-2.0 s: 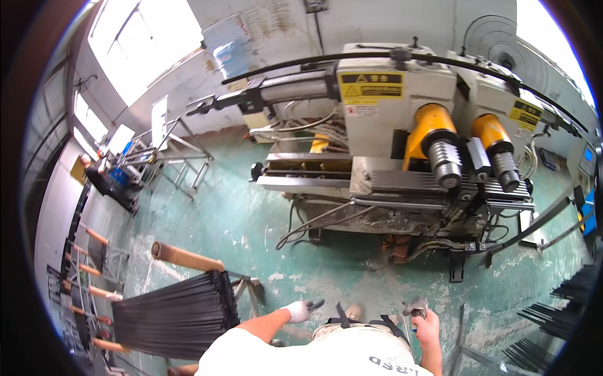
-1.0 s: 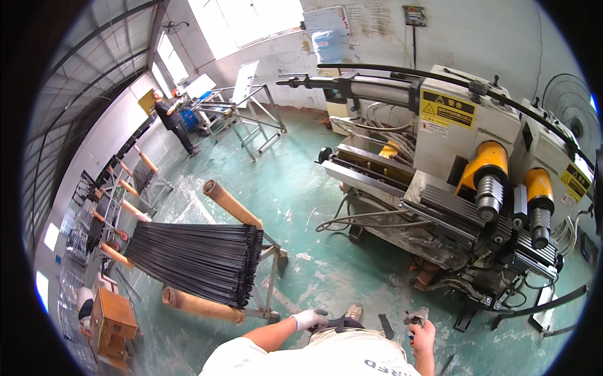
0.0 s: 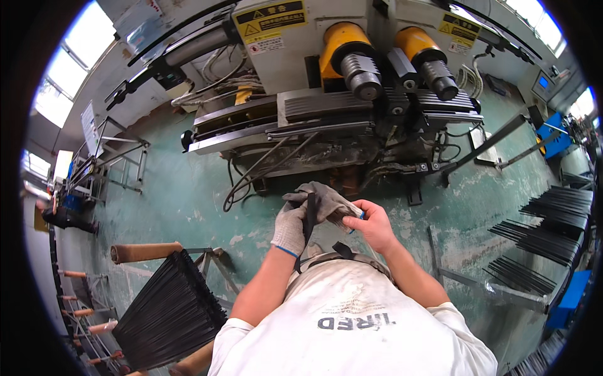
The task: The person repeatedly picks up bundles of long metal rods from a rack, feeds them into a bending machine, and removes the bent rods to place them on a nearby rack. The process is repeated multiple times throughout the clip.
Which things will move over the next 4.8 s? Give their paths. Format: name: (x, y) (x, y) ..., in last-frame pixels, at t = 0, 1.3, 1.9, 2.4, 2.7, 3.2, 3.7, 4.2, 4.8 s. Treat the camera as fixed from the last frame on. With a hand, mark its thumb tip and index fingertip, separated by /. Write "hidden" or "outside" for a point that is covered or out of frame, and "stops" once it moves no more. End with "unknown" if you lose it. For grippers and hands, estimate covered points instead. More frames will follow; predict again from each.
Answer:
grey knit work glove: (330, 204) (348, 221) (340, 220) (346, 216) (355, 223) (374, 206) (381, 203) (384, 193) (388, 196)
left hand: (311, 200)/(310, 193) (354, 214)/(343, 226) (341, 227)/(331, 227) (347, 222)/(343, 222) (357, 224)/(349, 224) (371, 223)/(363, 226) (375, 221)/(373, 218) (380, 219)/(371, 221) (393, 234)/(383, 232)
right hand: (343, 219)/(343, 209) (341, 233)/(349, 224) (352, 224)/(351, 223) (356, 227)/(355, 226) (364, 234)/(364, 234) (369, 208)/(364, 204) (374, 203)/(370, 197) (393, 183)/(381, 175) (386, 175)/(375, 169)

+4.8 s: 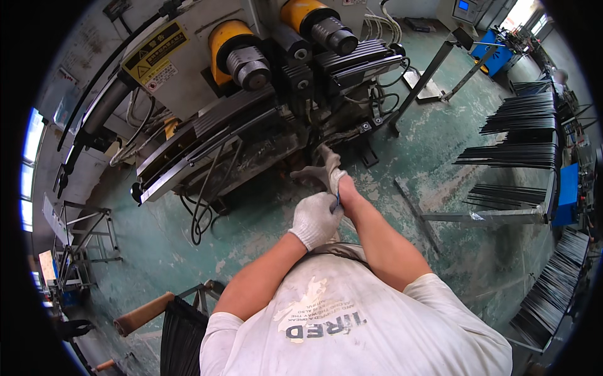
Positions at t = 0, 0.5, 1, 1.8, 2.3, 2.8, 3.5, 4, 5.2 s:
grey knit work glove: (324, 172) (323, 186) (332, 188) hidden hidden hidden hidden hidden hidden
left hand: (342, 207)/(333, 209) (344, 221)/(338, 223) (352, 226)/(344, 228) (280, 254)/(280, 251) (276, 257)/(277, 255) (276, 262)/(276, 262) (241, 281)/(242, 281) (292, 250)/(292, 243) (313, 259)/(312, 248)
right hand: (315, 152)/(305, 150) (311, 170)/(301, 170) (320, 167)/(308, 175) (381, 287)/(380, 279) (378, 288)/(379, 282) (383, 278)/(389, 278) (311, 261)/(318, 253) (342, 177)/(342, 177) (334, 240)/(331, 238)

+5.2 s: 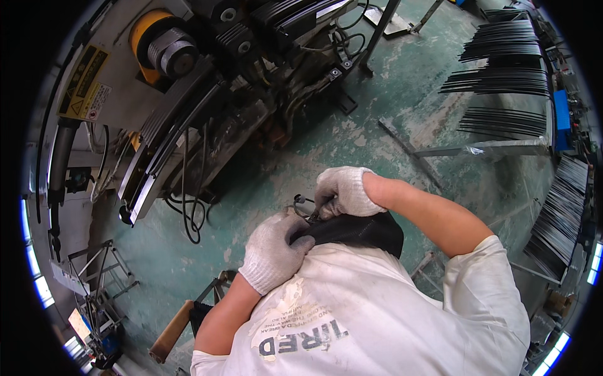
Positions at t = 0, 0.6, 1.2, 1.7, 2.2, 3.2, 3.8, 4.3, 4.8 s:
left hand: (307, 242)/(302, 229) (297, 239)/(293, 232) (323, 211)/(330, 198) (323, 213)/(337, 201) (311, 215)/(319, 201) (326, 244)/(335, 235) (326, 205)/(336, 197) (330, 201)/(335, 198) (336, 201)/(340, 198)
right hand: (326, 213)/(321, 211) (380, 198)/(376, 195) (385, 214)/(379, 210) (367, 191)/(359, 187) (369, 212)/(354, 194) (362, 188)/(354, 191) (364, 190)/(357, 193) (366, 213)/(364, 185) (374, 214)/(375, 206)

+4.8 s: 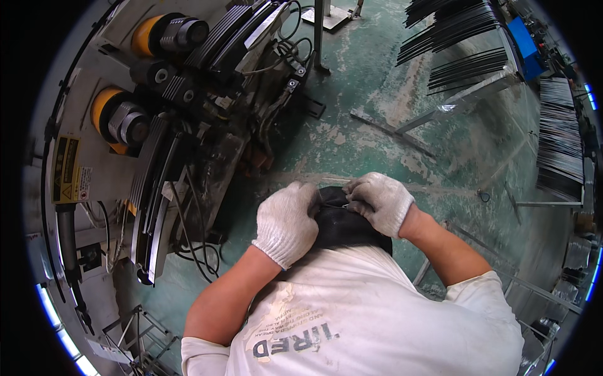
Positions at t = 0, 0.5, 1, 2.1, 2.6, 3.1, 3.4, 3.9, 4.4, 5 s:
left hand: (309, 206)/(313, 203) (306, 208)/(312, 202) (307, 210)/(313, 203) (299, 212)/(299, 206) (303, 216)/(309, 208) (308, 214)/(313, 208) (311, 213)/(315, 206) (299, 208)/(306, 201) (274, 210)/(277, 205) (280, 243)/(278, 236)
right hand: (352, 207)/(351, 198) (371, 202)/(361, 186) (342, 214)/(327, 180) (343, 191)/(332, 186) (343, 191)/(334, 187) (382, 208)/(360, 195) (380, 209)/(366, 205) (360, 213)/(353, 204) (388, 215)/(373, 198) (392, 208)/(395, 212)

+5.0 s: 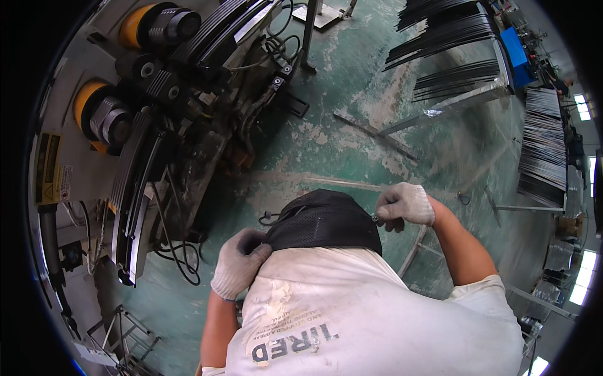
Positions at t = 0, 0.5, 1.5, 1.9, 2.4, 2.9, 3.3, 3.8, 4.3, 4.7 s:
left hand: (265, 248)/(263, 240) (277, 248)/(274, 238) (273, 297)/(268, 289) (280, 282)/(275, 277) (278, 316)/(274, 311) (300, 328)/(298, 318) (288, 325)/(288, 325) (264, 307)/(265, 308) (261, 295)/(253, 300) (282, 242)/(275, 237)
right hand: (377, 215)/(380, 218) (301, 201)/(308, 206) (297, 253)/(294, 239) (321, 247)/(321, 238) (304, 249)/(299, 243) (282, 273)/(275, 269) (281, 269)/(278, 261) (311, 249)/(305, 244) (326, 239)/(324, 232) (381, 234)/(378, 229)

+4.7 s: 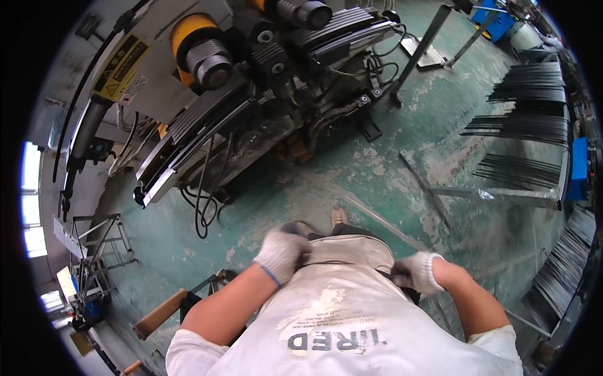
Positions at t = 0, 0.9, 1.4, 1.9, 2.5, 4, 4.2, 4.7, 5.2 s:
left hand: (311, 246)/(307, 239) (250, 305)/(251, 305) (203, 317)/(212, 306) (180, 333)/(181, 334) (167, 333)/(165, 334) (155, 342)/(148, 339) (156, 337)/(152, 335) (169, 331)/(169, 328) outside
right hand: (394, 282)/(393, 275) (259, 220)/(257, 222) (172, 282)/(172, 291) (154, 301)/(152, 306) (139, 310)/(139, 311) (136, 316)/(140, 316) (126, 320)/(125, 315) (136, 339)/(127, 330) (209, 330)/(201, 324)

